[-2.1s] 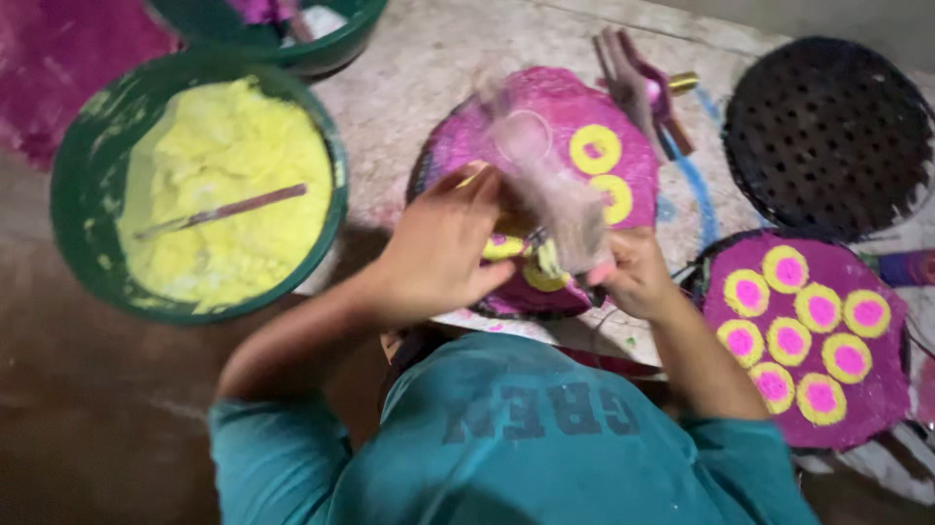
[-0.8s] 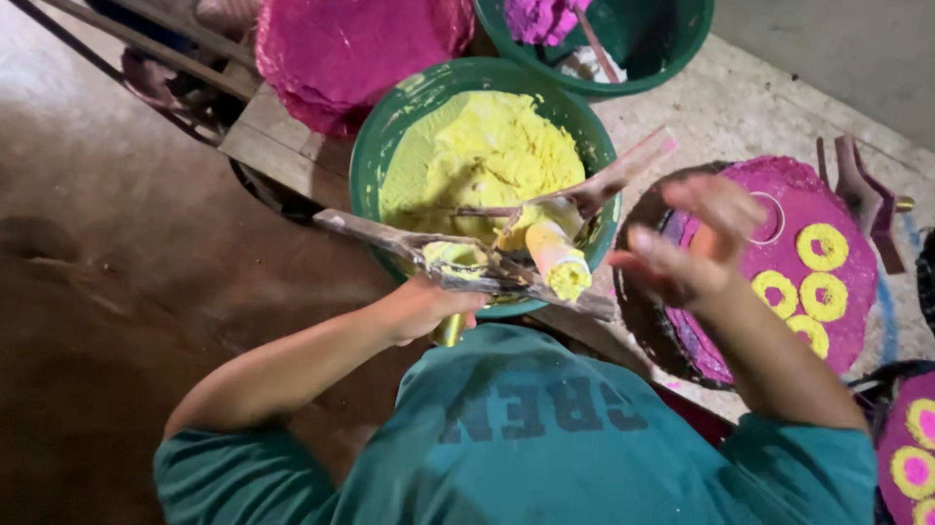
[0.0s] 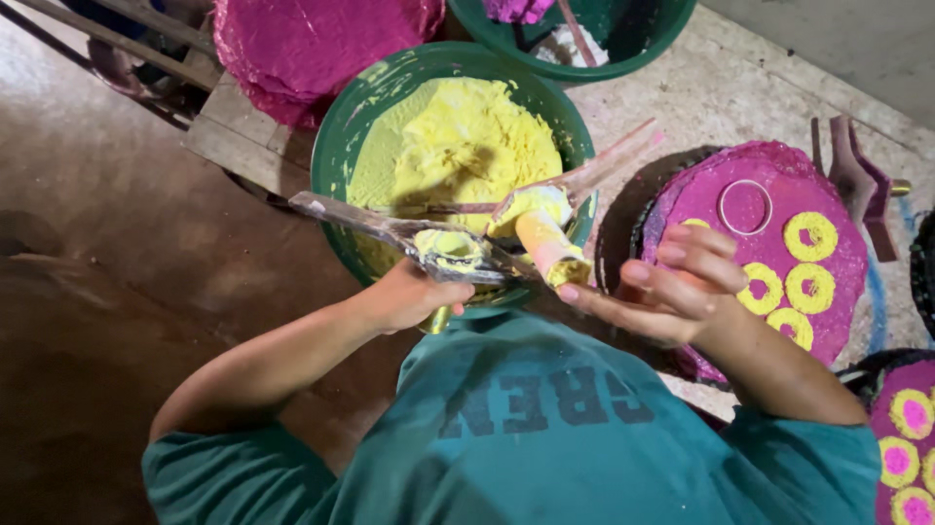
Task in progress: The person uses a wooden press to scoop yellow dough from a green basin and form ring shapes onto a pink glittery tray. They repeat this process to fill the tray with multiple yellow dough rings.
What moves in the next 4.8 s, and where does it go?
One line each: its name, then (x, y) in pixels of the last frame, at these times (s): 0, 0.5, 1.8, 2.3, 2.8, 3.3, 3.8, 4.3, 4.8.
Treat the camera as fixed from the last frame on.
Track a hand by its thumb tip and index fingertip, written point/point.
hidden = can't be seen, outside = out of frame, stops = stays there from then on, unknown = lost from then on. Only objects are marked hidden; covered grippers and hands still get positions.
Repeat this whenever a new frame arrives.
wooden dough press with brass nozzle: (475, 245) (464, 238) (305, 159) (319, 136) (400, 182) (407, 182) (401, 178) (394, 169) (383, 164)
wooden dough spatula: (460, 209) (460, 209) (427, 168) (493, 205) (448, 192) (450, 196) (450, 193) (450, 181) (434, 179)
left hand: (469, 288)/(478, 274) (463, 281)/(467, 275) (342, 179)/(319, 160) (343, 144)/(306, 117) (419, 203)/(410, 163) (425, 214)/(419, 153) (420, 208)/(402, 135) (421, 192)/(399, 133) (405, 197)/(378, 127)
right hand: (598, 273)/(572, 304) (588, 256)/(549, 273) (442, 191)/(417, 175) (508, 228)/(498, 210) (459, 204)/(447, 187) (467, 216)/(464, 203) (452, 213)/(448, 197) (474, 193)/(467, 185) (454, 209)/(455, 192)

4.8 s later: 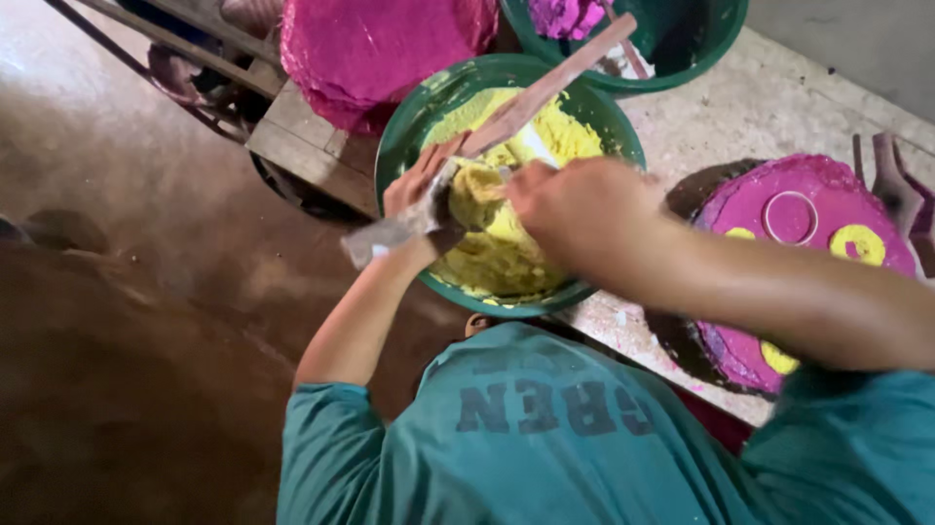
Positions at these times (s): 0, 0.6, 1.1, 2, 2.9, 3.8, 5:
wooden dough press with brass nozzle: (460, 175) (423, 134) (432, 122) (844, 323) outside outside (913, 276)
wooden dough spatula: (500, 190) (488, 181) (504, 193) (549, 216) stops
pink glittery round tray: (801, 270) (801, 270) (801, 270) (801, 270) (806, 278) (850, 293) (897, 293)
thin white guide ring: (790, 219) (790, 219) (790, 219) (790, 219) (790, 219) (797, 280) (837, 285)
left hand: (478, 207)/(459, 139) (450, 134)/(416, 100) (438, 156)/(428, 70) (803, 349)/(795, 310) (802, 200)/(788, 166) (786, 294)/(795, 287) (824, 170)/(853, 177)
right hand: (542, 218)/(542, 201) (519, 227)/(502, 182) (528, 219)/(520, 183) outside outside/(934, 396) outside outside/(893, 342)

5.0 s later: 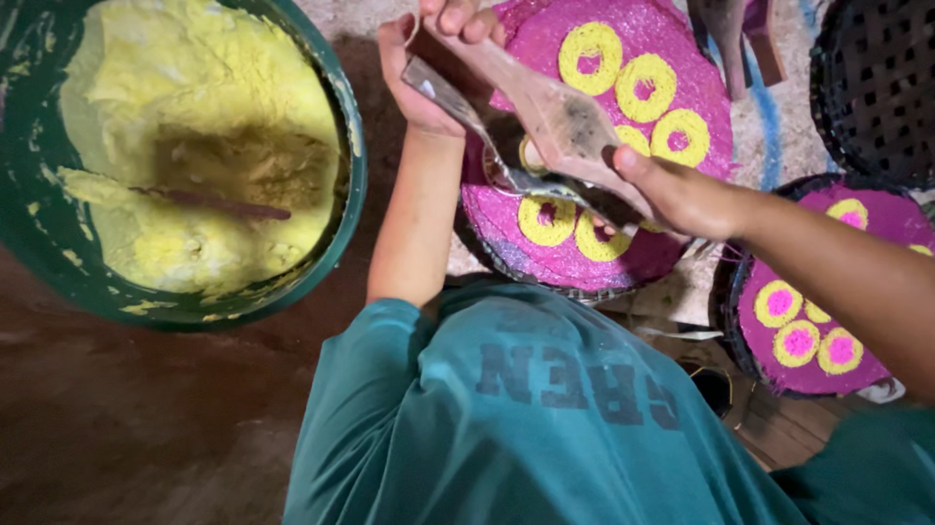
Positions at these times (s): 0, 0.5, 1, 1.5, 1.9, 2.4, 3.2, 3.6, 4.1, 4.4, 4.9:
wooden dough press with brass nozzle: (555, 134) (556, 121) (566, 149) (775, 142) (818, 172) (818, 195) (599, 98) (605, 68) (598, 94) (760, 92) (785, 166)
thin white guide ring: (508, 163) (508, 163) (508, 163) (515, 150) (571, 110) (564, 112) (560, 119) (560, 119) (560, 119) (559, 118) (571, 117)
left hand: (396, 22)/(430, 21) outside/(458, 12) (441, 41)/(483, 41) (504, 196)/(523, 95) (549, 155)/(575, 47) (551, 147)/(570, 41) outside outside outside (562, 123)/(544, 50) (560, 156)/(551, 62)
right hand: (627, 154)/(588, 205) (612, 150)/(603, 164) (635, 173)/(625, 208) (844, 217)/(717, 199) (879, 257)/(742, 218) (864, 277)/(741, 230) (648, 110)/(640, 169) (653, 88)/(654, 115) (653, 112)/(652, 153) (822, 144)/(758, 171) (820, 237)/(734, 216)

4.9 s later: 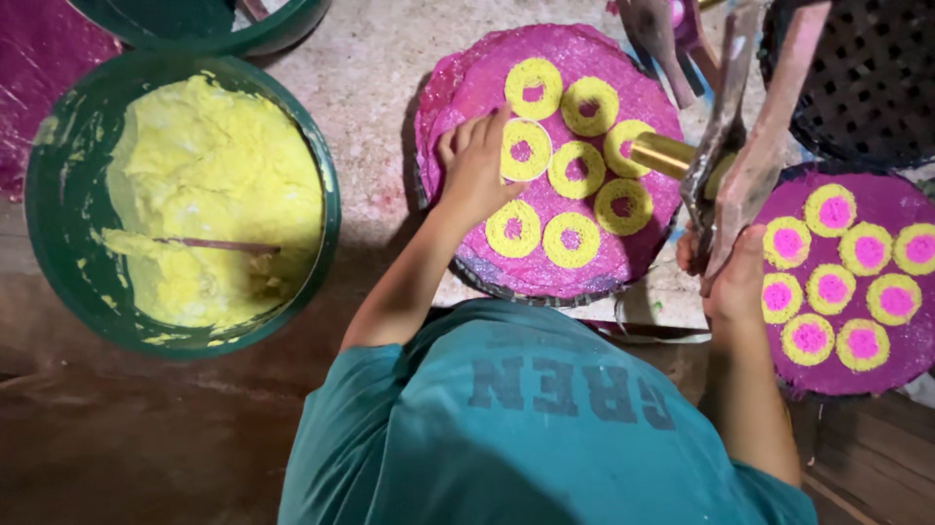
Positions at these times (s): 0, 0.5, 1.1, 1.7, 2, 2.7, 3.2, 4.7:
wooden dough press with brass nozzle: (728, 172) (743, 189) (732, 174) (651, 149) (641, 152) (651, 162) (476, 226) (38, 310)
thin white guide ring: (522, 150) (478, 104) (468, 116) (468, 116) (468, 116) (468, 177) (458, 171) (458, 171)
left hand: (523, 185)/(500, 107) (491, 146)/(449, 60) (464, 124)/(423, 54) (421, 152)/(431, 141) (444, 210)/(417, 184) (477, 214)/(427, 133) (508, 257)/(522, 215) (69, 362)/(88, 353)
right hand: (768, 234)/(695, 224) (780, 245)/(708, 232) (764, 237)/(690, 224) (694, 201)/(637, 199) (685, 203)/(630, 196) (692, 212)/(635, 212) (539, 267)/(541, 206) outside

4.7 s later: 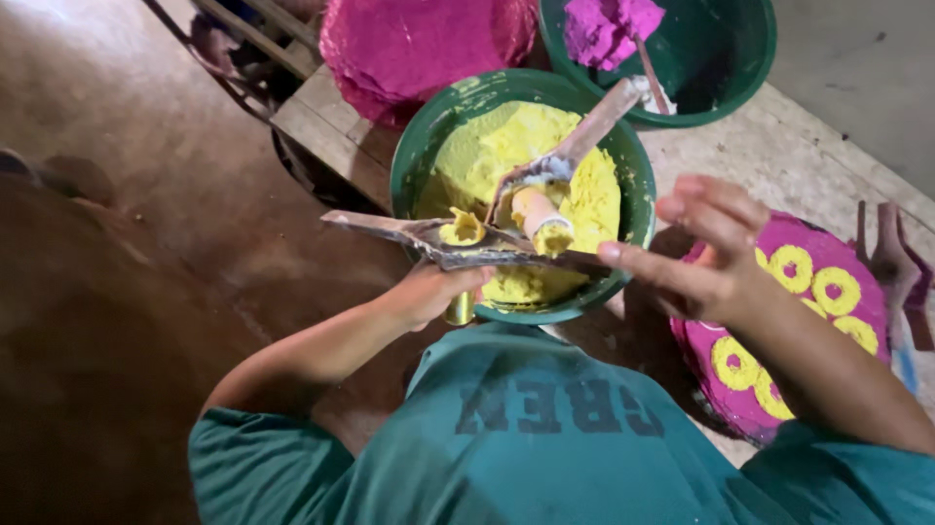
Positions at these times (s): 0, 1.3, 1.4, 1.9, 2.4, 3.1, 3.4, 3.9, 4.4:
wooden dough press with brass nozzle: (497, 226) (375, 144) (379, 142) (389, 141) (396, 143) (445, 254) (415, 267) (373, 191) (384, 176)
wooden dough spatula: (546, 240) (546, 240) (546, 240) (546, 240) (546, 240) (530, 223) (523, 216) (511, 203) (489, 205)
left hand: (485, 275)/(490, 275) (381, 165)/(449, 118) (383, 168)/(453, 121) (396, 168)/(468, 122) (402, 166)/(470, 119) (439, 225)/(421, 189) (417, 236)/(387, 186) (410, 200)/(390, 177) (415, 186)/(379, 149)
right hand: (618, 256)/(604, 252) (535, 256)/(513, 240) (524, 279)/(500, 255) (496, 290)/(465, 268) (511, 293)/(472, 281) (697, 285)/(707, 301) (659, 265)/(657, 254) (537, 235)/(540, 209) (492, 248)/(493, 237)

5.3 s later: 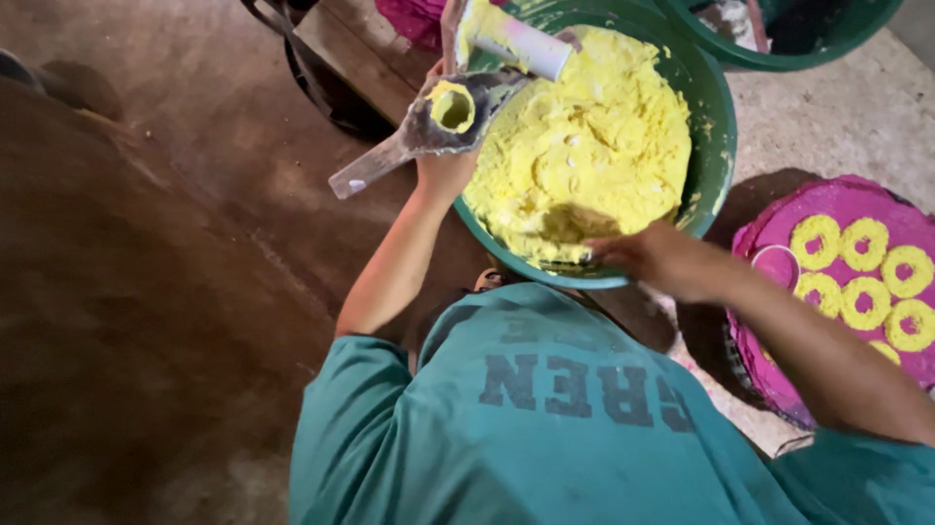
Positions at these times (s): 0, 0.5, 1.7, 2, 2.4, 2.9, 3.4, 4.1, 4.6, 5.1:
wooden dough press with brass nozzle: (459, 93) (457, 91) (529, 131) (510, 127) (526, 123) (519, 77) (529, 55) (634, 73) (914, 395) outside
wooden dough spatula: (587, 252) (539, 192) (590, 151) (599, 169) (569, 142) (584, 116) (582, 138) (623, 155) stops
left hand: (490, 107)/(469, 73) (485, 103)/(464, 66) (537, 152)/(546, 92) (513, 147)/(517, 86) (544, 152)/(548, 79) (548, 80)/(534, 22) (525, 74)/(545, 6) (627, 146)/(634, 135) (858, 398)/(862, 381) (928, 393)/outside
right hand: (616, 258)/(591, 249) (579, 225)/(540, 189) (661, 184)/(658, 168) (693, 202)/(672, 183) (617, 165)/(612, 144) (606, 163)/(601, 106) (603, 159)/(603, 135) (711, 159)/(732, 104) outside outside/(923, 418)

